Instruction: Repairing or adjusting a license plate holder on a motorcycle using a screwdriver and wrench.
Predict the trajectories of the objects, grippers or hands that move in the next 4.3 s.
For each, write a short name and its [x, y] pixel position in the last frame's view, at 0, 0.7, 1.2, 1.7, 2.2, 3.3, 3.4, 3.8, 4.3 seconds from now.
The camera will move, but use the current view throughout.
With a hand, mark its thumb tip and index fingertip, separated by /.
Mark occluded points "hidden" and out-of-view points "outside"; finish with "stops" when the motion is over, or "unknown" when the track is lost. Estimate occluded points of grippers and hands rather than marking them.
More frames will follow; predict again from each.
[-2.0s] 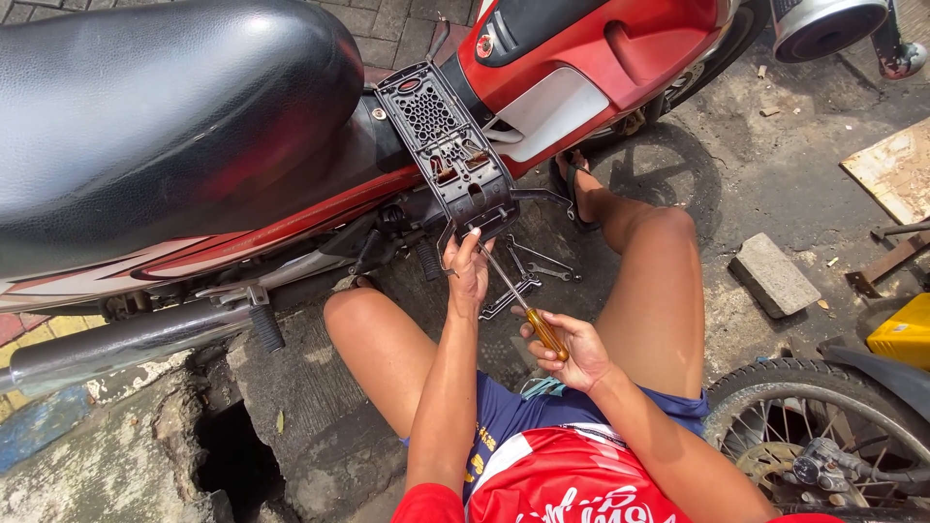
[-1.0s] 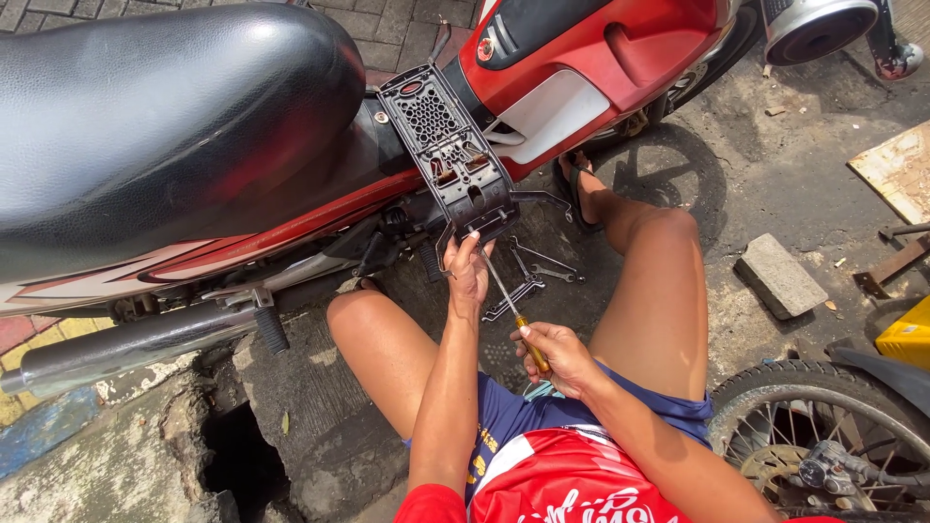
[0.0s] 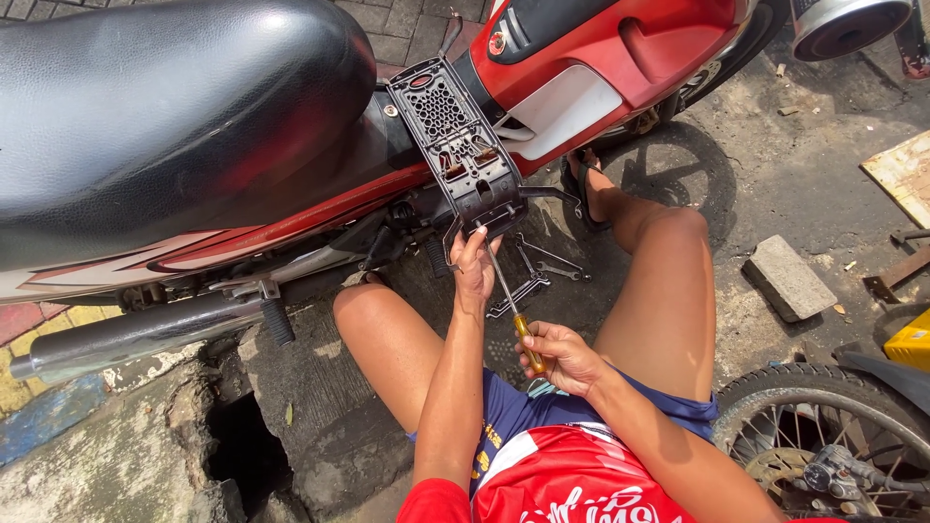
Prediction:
right hand: [528, 337]/[524, 335] [549, 332]/[517, 325] [536, 339]/[525, 329] [550, 330]/[517, 323] [537, 336]/[521, 327] [545, 333]/[518, 329] [542, 334]/[517, 330] [543, 333]/[520, 329] [531, 337]/[516, 331]

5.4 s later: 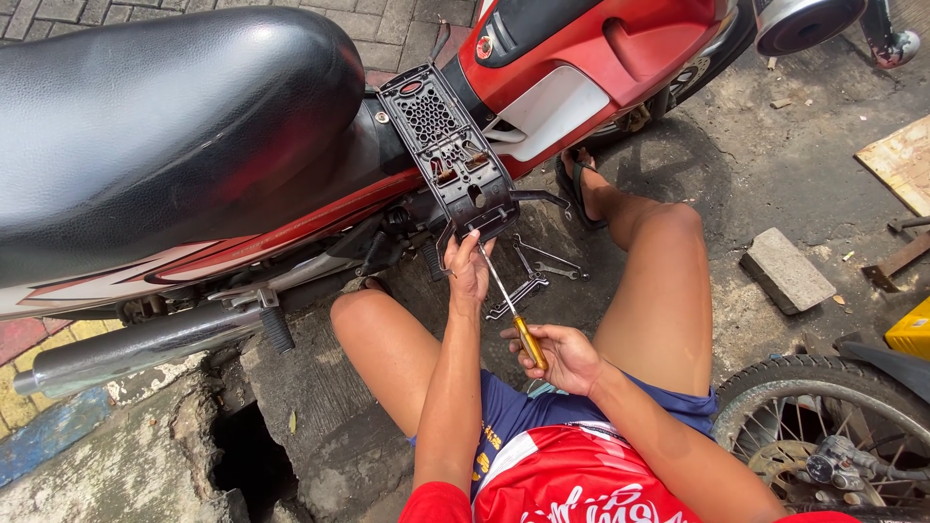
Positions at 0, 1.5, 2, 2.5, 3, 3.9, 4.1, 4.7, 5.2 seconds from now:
right hand: [533, 330]/[509, 332] [535, 318]/[520, 317] [530, 333]/[518, 325] [526, 336]/[516, 330] [527, 333]/[517, 329] [523, 329]/[515, 326] [523, 329]/[515, 326] [522, 333]/[518, 327] [538, 318]/[525, 306]

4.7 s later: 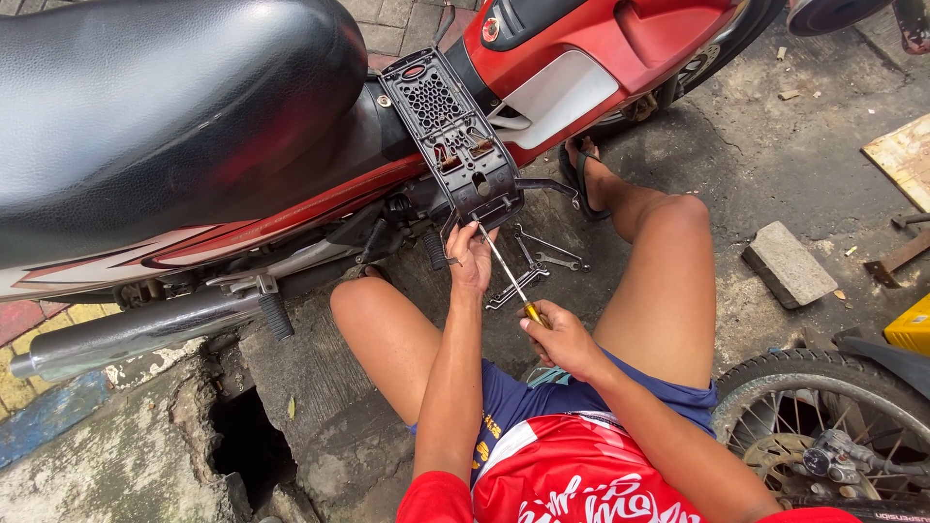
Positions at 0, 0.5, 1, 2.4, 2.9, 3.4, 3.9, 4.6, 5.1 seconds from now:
right hand: [527, 324]/[523, 318] [543, 310]/[531, 297] [535, 308]/[531, 297] [526, 304]/[524, 311] [523, 298]/[513, 311] [529, 291]/[511, 307] [531, 301]/[510, 306] [531, 298]/[512, 303] [530, 309]/[508, 307]

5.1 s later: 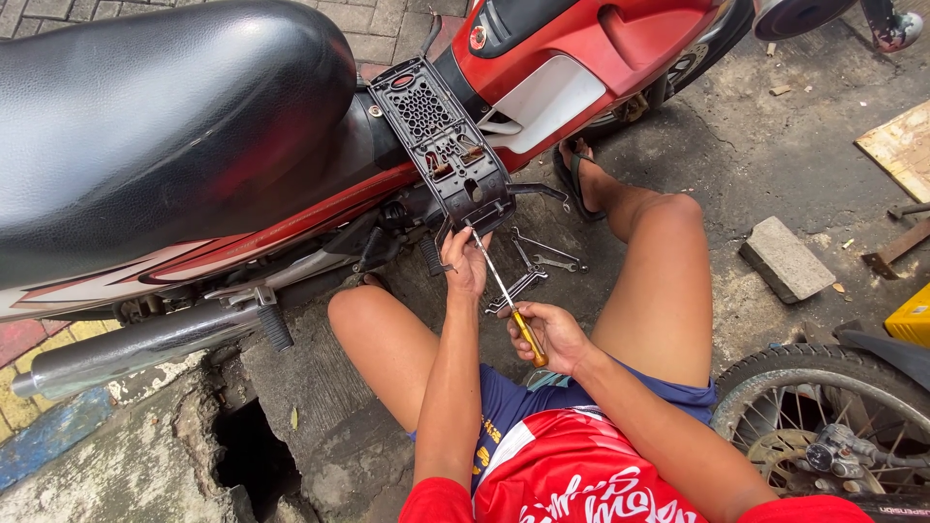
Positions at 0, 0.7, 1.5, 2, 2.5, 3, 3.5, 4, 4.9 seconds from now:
yellow-handled screwdriver: [509, 299] [507, 300] [507, 301] [529, 274] [500, 264] [493, 241] stops
right hand: [524, 311]/[502, 310] [521, 309]/[503, 305] [509, 316]/[509, 310] [507, 282]/[507, 285] [490, 262]/[476, 273] [471, 233]/[472, 232] [468, 233]/[467, 237] [466, 237]/[465, 242] [466, 244]/[466, 249]

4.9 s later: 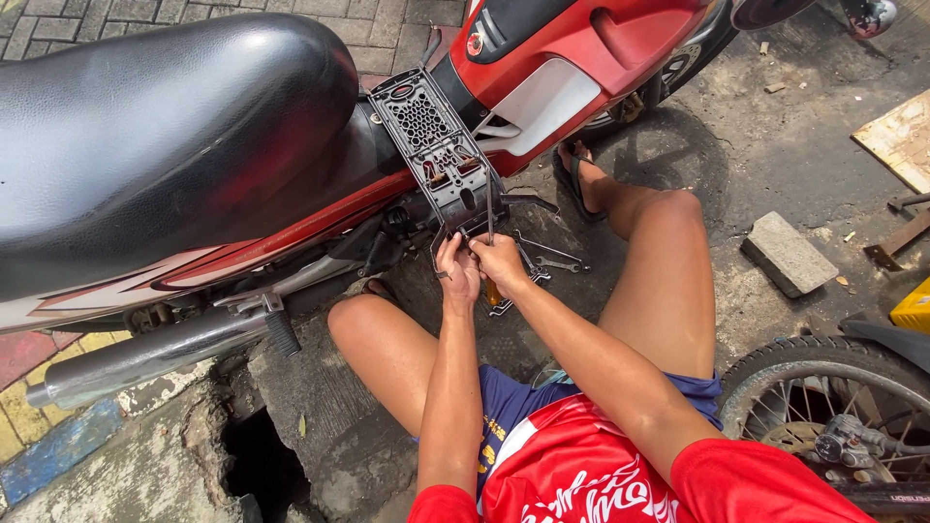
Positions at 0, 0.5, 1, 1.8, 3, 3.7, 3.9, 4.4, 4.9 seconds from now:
yellow-handled screwdriver: [491, 238] [492, 233] [492, 233] [506, 262] [505, 296] stops
right hand: [468, 245]/[468, 250] [467, 247]/[467, 251] [468, 243]/[469, 247] [487, 271]/[488, 270] [509, 302]/[493, 289] [509, 302]/[494, 289] [509, 302]/[493, 290] [506, 302]/[494, 290] [505, 290]/[494, 294]

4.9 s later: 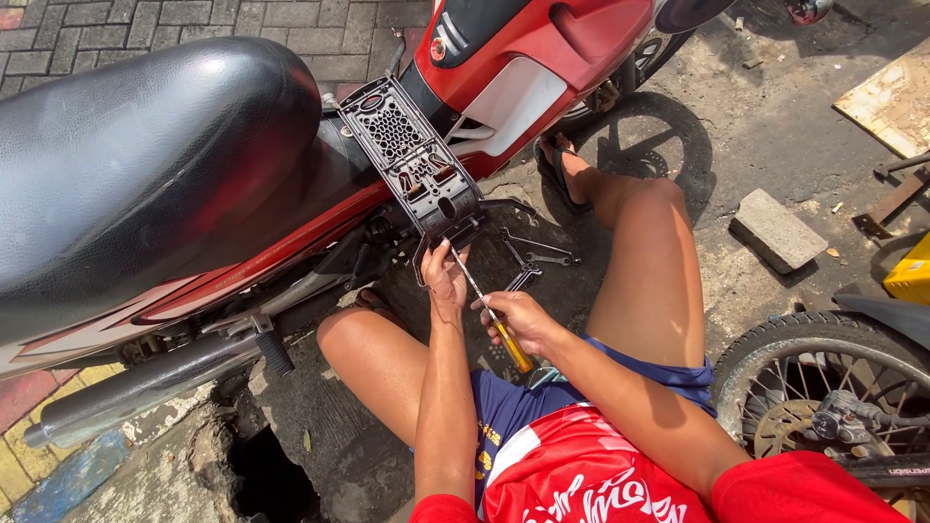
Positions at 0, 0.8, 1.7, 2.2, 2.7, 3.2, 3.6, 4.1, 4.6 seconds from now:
left hand: [446, 245]/[434, 229] [442, 243]/[435, 231] [412, 246]/[424, 227] stops
right hand: [488, 298]/[477, 302] [489, 281]/[467, 289] [500, 317]/[477, 298] [500, 317]/[484, 310] [504, 315]/[493, 306] [515, 315]/[497, 327] [506, 319]/[506, 323] [513, 313]/[500, 323] [510, 313]/[508, 317]

